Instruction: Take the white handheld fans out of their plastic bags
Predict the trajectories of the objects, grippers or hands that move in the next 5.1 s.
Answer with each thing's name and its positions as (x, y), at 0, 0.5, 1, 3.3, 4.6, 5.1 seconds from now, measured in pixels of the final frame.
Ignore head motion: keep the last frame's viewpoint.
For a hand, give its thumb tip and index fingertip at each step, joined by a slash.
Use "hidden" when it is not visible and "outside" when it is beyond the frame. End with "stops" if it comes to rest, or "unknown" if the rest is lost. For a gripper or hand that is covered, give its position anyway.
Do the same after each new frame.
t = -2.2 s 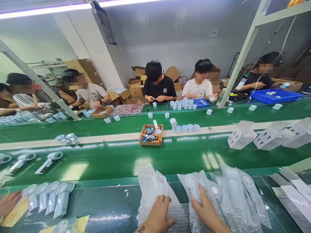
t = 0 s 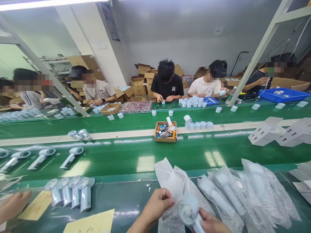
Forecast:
pale blue-white handheld fan: hidden (220, 201) (200, 213) (226, 138) (260, 144) (264, 137)
bubble wrap bag: (174, 188) (174, 187) (183, 186) (225, 138) (255, 145) (258, 138)
small white carton: hidden hidden hidden outside (250, 134) (258, 140)
left hand: (175, 204)/(172, 206) (174, 186)/(174, 184) (181, 196)/(182, 194) (229, 129)/(219, 129) (247, 149)/(256, 152) (241, 142)/(242, 131)

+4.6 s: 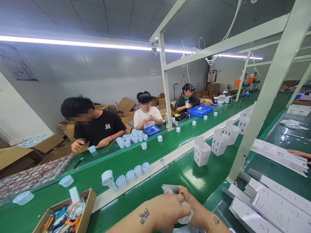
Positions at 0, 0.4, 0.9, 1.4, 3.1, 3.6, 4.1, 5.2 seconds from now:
pale blue-white handheld fan: (182, 208) (184, 189) (182, 189) (180, 189) (211, 173) stops
bubble wrap bag: (182, 207) (183, 188) (182, 188) (180, 187) (211, 171) stops
small white carton: (171, 192) (176, 204) (174, 192) (177, 186) (211, 177) stops
fan in bubble bag: outside outside outside outside (229, 216) outside (223, 232) (176, 177)
small white carton: hidden hidden hidden hidden outside outside (221, 227) (177, 184)
left hand: (173, 226)/(186, 220) (170, 205)/(171, 180) (174, 211)/(178, 195) (184, 209)/(185, 186) (213, 198)/(203, 184) (226, 227)/(229, 222) outside outside
right hand: (177, 220)/(173, 194) (180, 203)/(178, 188) unknown

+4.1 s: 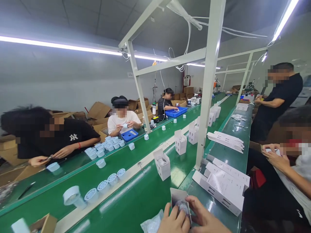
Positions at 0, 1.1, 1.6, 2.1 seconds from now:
fan in bubble bag: (182, 210) (145, 175) stops
small white carton: (180, 206) (146, 181) stops
fan in bubble bag: (153, 225) outside (168, 230) (197, 216)
small white carton: hidden (192, 211) (189, 211) (201, 218)
left hand: (188, 219)/(186, 216) outside (174, 232)/(171, 213) (187, 225)/(193, 212)
right hand: (191, 223)/(185, 196) (199, 218)/(197, 203) (198, 231)/(189, 210) (192, 223)/(187, 198)

